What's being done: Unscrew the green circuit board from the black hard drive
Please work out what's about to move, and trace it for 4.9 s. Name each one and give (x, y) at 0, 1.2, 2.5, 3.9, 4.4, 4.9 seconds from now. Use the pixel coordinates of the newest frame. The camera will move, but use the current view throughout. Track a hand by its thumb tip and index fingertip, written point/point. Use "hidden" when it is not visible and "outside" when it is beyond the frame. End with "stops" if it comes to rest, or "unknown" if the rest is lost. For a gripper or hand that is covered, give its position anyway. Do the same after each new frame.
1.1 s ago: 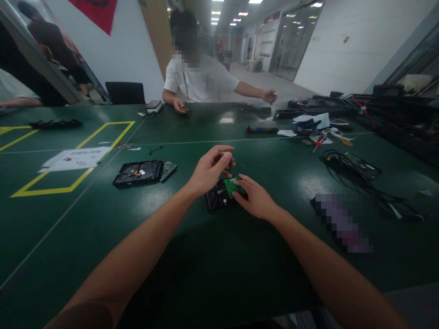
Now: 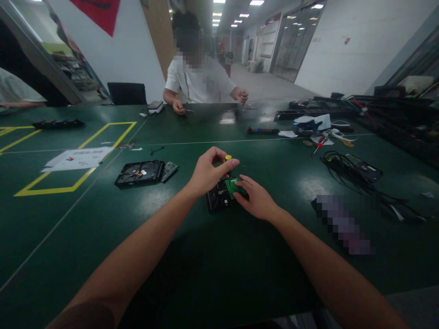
left hand: (238, 161)/(227, 160) (233, 156)/(235, 155) (237, 161)/(228, 159) (230, 152)/(235, 154) (234, 158)/(233, 156) (234, 157)/(236, 155)

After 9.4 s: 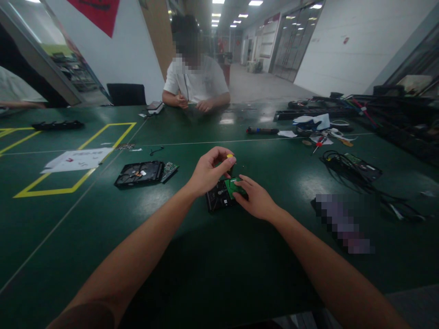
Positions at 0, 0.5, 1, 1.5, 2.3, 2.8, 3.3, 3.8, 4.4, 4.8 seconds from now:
left hand: (235, 160)/(233, 157) (230, 155)/(237, 156) (235, 159)/(230, 159) (233, 155)/(234, 154) (235, 159)/(231, 158) (229, 154)/(235, 154) (233, 157)/(229, 158) (227, 153)/(235, 153) (230, 154)/(234, 152) (231, 155)/(229, 157)

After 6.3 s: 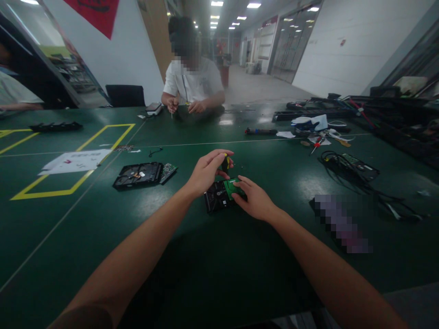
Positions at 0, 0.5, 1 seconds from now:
left hand: (226, 154)/(233, 155) (237, 164)/(226, 162) (231, 159)/(234, 151)

